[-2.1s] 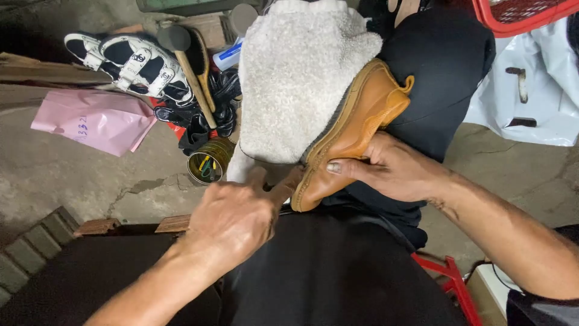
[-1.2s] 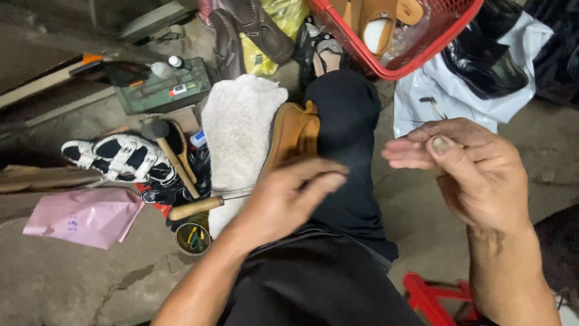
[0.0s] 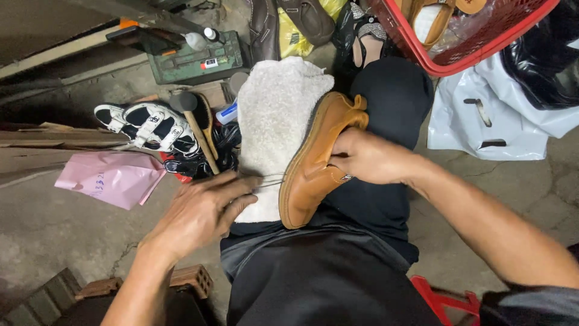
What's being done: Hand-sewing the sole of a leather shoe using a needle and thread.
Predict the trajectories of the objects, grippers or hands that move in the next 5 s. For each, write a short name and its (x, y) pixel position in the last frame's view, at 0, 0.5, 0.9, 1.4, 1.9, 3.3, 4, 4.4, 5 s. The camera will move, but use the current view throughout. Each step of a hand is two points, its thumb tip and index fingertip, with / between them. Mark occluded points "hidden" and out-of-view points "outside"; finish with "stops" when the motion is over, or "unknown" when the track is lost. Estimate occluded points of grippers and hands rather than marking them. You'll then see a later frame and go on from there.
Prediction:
tan leather shoe: (317, 156) (319, 157) (321, 157) (315, 154) (311, 153) (324, 146) (326, 146) stops
wooden-handled sewing awl: (249, 186) (249, 183) (255, 182) hidden hidden (250, 188) (257, 196) (262, 199) (240, 205)
thin dark thread: (270, 177) (279, 177) (283, 179) (262, 175) (261, 173) (279, 175) (279, 177) (278, 175) (274, 176)
left hand: (253, 202)/(262, 184) (254, 196)/(269, 185) (260, 201)/(272, 193) (256, 198)/(262, 184) (273, 185)/(236, 191) (279, 179)/(280, 174) (282, 182)/(282, 175) (275, 185)/(279, 183) (267, 195)/(257, 172)
right hand: (327, 160)/(311, 164) (315, 174)/(301, 171) (325, 176)/(306, 172) (329, 162)/(312, 164) (317, 158)/(311, 160) (304, 188)/(291, 165) (304, 188)/(291, 166) (307, 191)/(294, 169) (313, 193)/(298, 165)

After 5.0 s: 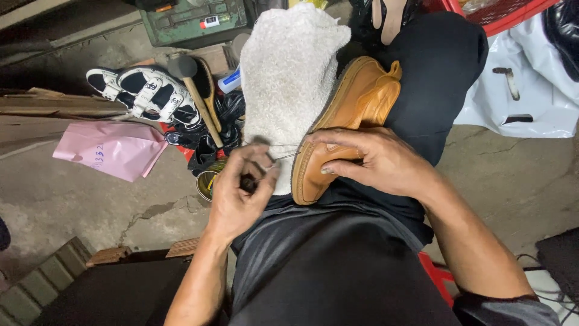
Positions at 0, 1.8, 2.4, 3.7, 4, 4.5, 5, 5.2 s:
tan leather shoe: (346, 122) (342, 123) (342, 123) (349, 129) (341, 135) stops
wooden-handled sewing awl: (249, 182) (236, 162) hidden hidden hidden hidden (268, 200) (271, 207)
thin dark thread: (284, 151) (299, 143) (302, 135) (290, 149) (273, 161) (268, 176) (295, 181) (247, 180)
left hand: (277, 172)/(266, 147) (263, 148)/(268, 154) (295, 159)/(299, 156) (266, 160)/(273, 146) (194, 205)/(194, 193) (101, 203)/(103, 212) (275, 189)/(283, 176) (272, 202)/(284, 189)

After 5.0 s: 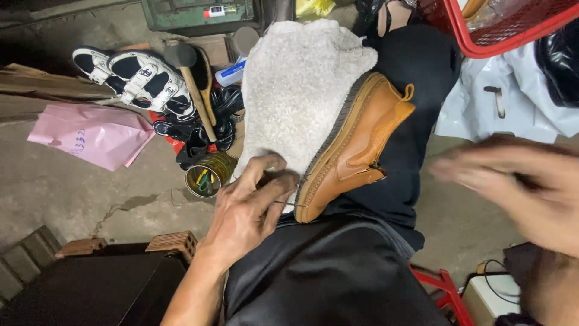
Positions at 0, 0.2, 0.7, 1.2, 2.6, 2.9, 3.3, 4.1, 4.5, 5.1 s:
tan leather shoe: (354, 145) (354, 145) (354, 145) (354, 145) (376, 155) (375, 154) (368, 140) (403, 125) stops
wooden-handled sewing awl: (276, 202) (277, 209) (281, 212) (257, 206) (275, 201) (274, 194) (280, 179) (301, 159) (284, 180) (284, 180)
thin dark thread: (297, 181) (247, 178) (247, 178) (292, 175) (298, 148) (298, 148) (298, 148) (481, 105) (519, 166) (449, 153)
left hand: (284, 191)/(293, 178) (278, 203)/(292, 191) (295, 195)/(298, 184) (284, 190)/(285, 179) (279, 213)/(300, 187) (277, 205)/(298, 184) (262, 196)/(304, 164) (313, 169)/(313, 145) (430, 179)/(435, 168) (429, 141)/(426, 154)
right hand: (477, 183)/(453, 188) (421, 168)/(415, 153) (415, 119)/(454, 126) (384, 162)/(373, 155) (350, 177)/(344, 170) (349, 177)/(335, 171) (344, 168)/(336, 179) (479, 138)/(468, 122) (562, 148)/(546, 128) (522, 161)/(507, 146)

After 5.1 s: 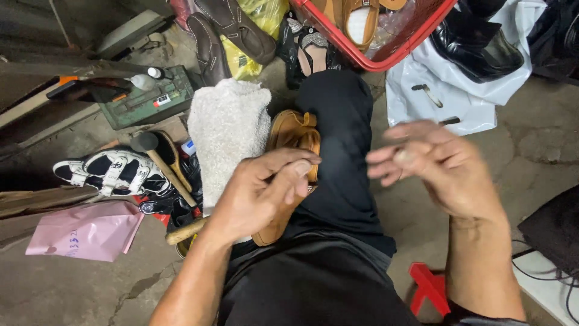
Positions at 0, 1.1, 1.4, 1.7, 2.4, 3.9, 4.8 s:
tan leather shoe: (291, 145) (291, 145) (291, 145) (291, 145) (291, 145) (285, 181) (294, 182)
wooden-handled sewing awl: (192, 230) (192, 230) (192, 230) (192, 230) (192, 230) (209, 218) (226, 213)
thin dark thread: (348, 163) (420, 174) (333, 179) (317, 181) (331, 171) (254, 201) (258, 203)
left hand: (302, 163)/(315, 172) (326, 202)/(334, 193) (317, 190)/(323, 185) (301, 178)/(306, 180) (288, 160)/(294, 157) (224, 224)/(240, 221) (223, 228)/(246, 219)
right hand: (399, 153)/(387, 144) (455, 177)/(446, 174) (368, 180)/(348, 161) (338, 194)/(328, 189) (372, 198)/(366, 196) (289, 174)/(280, 181) (309, 166)/(298, 171)

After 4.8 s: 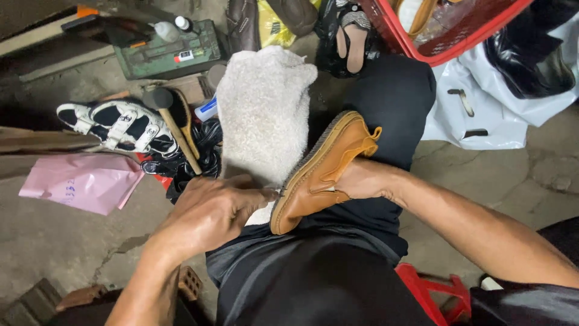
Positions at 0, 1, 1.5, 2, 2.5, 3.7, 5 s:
tan leather shoe: (322, 172) (319, 164) (303, 161) (310, 159) stops
wooden-handled sewing awl: (253, 195) (263, 191) (253, 197) (242, 204) (230, 212) hidden (179, 197)
thin dark thread: (274, 186) (258, 185) (247, 185) (262, 186) (262, 187) (239, 197) (253, 179)
left hand: (244, 208)/(268, 202) (273, 198)/(265, 199) (258, 195)/(220, 198) (256, 194)/(249, 213) (260, 208)/(257, 203) (85, 238)/(83, 244) (216, 185)/(217, 172)
right hand: (337, 157)/(324, 160) (328, 171)/(319, 173) (314, 166)/(304, 170) (331, 156)/(329, 178) (298, 168)/(316, 180) (292, 174)/(331, 157) (504, 131)/(519, 121)

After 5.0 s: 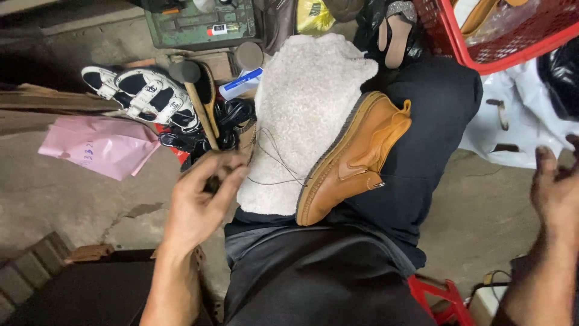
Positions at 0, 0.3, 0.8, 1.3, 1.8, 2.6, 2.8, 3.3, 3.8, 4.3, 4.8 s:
wooden-handled sewing awl: (213, 184) (216, 188) (222, 195) (270, 205) (240, 224) (276, 222) (284, 221) (287, 233) (276, 227) (263, 219) hidden
thin dark thread: (276, 168) (278, 170) (275, 183) (289, 185) (285, 200) (272, 198) (303, 200) (252, 193) (304, 191) (376, 188) (378, 224)
left hand: (246, 172)/(248, 159) (250, 166)/(257, 155) (242, 199)/(246, 199) (275, 189)/(275, 184) (254, 227)/(255, 215) (193, 199)/(195, 194) (293, 209)/(299, 193) (290, 213)/(304, 201) (287, 207)/(296, 198) (296, 210)/(301, 189) (325, 229)/(334, 220)
right hand: (543, 149)/(561, 141) (432, 181)/(426, 168) (390, 200)/(409, 206) (486, 134)/(507, 143) (402, 182)/(409, 157) (508, 172)/(501, 186) (553, 168)/(532, 183) (478, 97)/(472, 112) (568, 138)/(576, 146) (444, 181)/(454, 180) (422, 226)/(418, 226)

